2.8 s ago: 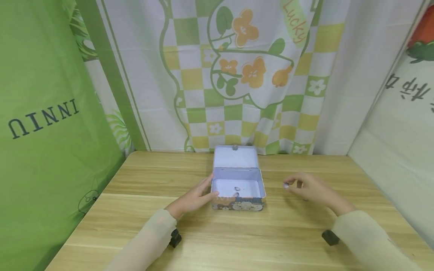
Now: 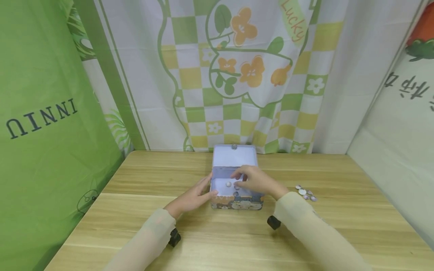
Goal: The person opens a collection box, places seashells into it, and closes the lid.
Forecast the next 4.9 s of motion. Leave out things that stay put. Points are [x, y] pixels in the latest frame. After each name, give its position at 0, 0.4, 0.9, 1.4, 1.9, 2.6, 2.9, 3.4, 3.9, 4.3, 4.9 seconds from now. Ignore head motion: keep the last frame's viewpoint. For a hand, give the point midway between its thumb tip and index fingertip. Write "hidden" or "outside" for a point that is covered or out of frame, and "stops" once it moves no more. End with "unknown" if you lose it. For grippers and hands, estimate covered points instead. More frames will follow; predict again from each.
larger white seashell: [302, 192] [302, 192] [302, 192] [302, 192] [302, 192] [302, 191] [301, 189] [292, 182] [277, 177] [259, 176] [239, 181]
right hand: [236, 181] [247, 179] [270, 179] [293, 183] [299, 190] [299, 190] [298, 189] [290, 181] [275, 177] [259, 177] [237, 182]

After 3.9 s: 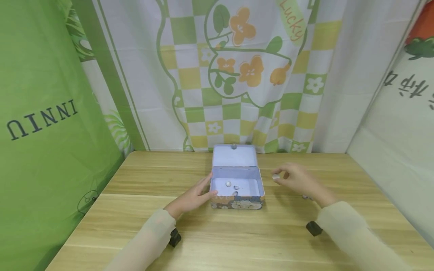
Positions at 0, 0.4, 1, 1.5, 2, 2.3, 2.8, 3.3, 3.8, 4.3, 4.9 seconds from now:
larger white seashell: [276, 177] [258, 175] [238, 180] [232, 184] [234, 184] [233, 189] stops
right hand: [274, 176] [259, 176] [237, 182] [232, 184] [233, 184] [236, 181] [253, 175] [277, 175] [291, 179] [296, 185] [296, 185]

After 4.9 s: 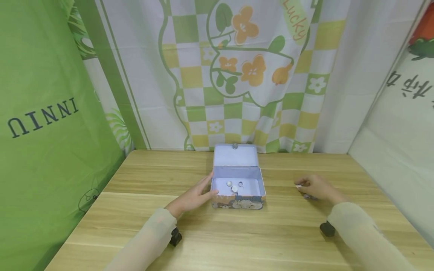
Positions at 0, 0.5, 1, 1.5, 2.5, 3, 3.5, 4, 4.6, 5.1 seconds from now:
small pale seashell: [298, 186] [294, 182] [279, 176] [261, 177] hidden hidden hidden hidden hidden hidden
right hand: [298, 185] [293, 181] [278, 176] [263, 177] [245, 180] [245, 181] [252, 179] [271, 178] [296, 182] [307, 187]

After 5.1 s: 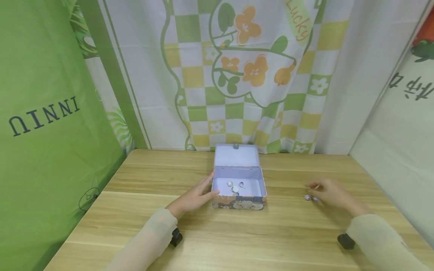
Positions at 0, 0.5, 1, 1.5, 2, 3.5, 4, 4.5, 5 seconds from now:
small dark purple seashell: hidden [310, 192] [310, 192] [306, 189] [295, 181] [234, 181] [227, 184] [227, 190] [227, 190]
right hand: [308, 189] [308, 191] [309, 192] [305, 189] [294, 181] [236, 181] [230, 185] [229, 184] [233, 182]

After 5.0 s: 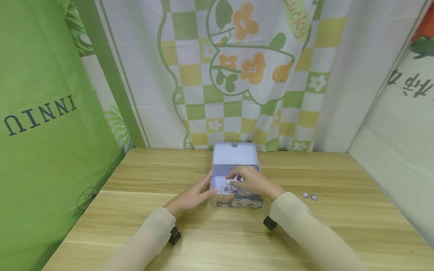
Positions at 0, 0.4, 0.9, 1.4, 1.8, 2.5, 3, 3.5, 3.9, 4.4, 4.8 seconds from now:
small purple seashell: [314, 197] [314, 197] hidden hidden hidden [314, 196] [314, 196] [308, 189] [295, 182] [269, 177] [253, 177]
right hand: [231, 181] [242, 180] [262, 180] [292, 184] [307, 190] [311, 197] [311, 196] [306, 189] [293, 182] [269, 177] [254, 178]

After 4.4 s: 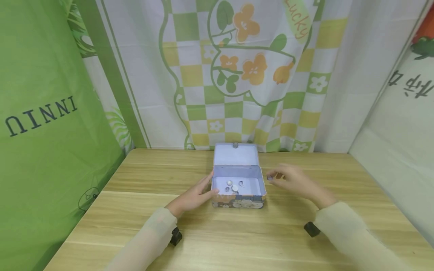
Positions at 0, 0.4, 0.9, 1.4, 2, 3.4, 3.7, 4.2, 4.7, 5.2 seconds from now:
small purple seashell: [270, 178] [254, 178] [247, 180] [245, 191] hidden hidden hidden hidden hidden hidden
small lilac-white seashell: [307, 196] [307, 196] [307, 196] [307, 196] [307, 196] [307, 196] [307, 196] [307, 196] [306, 195] [300, 190]
right hand: [270, 178] [255, 179] [248, 180] [247, 180] [250, 179] [302, 189] [304, 194] [305, 195] [305, 195] [299, 189]

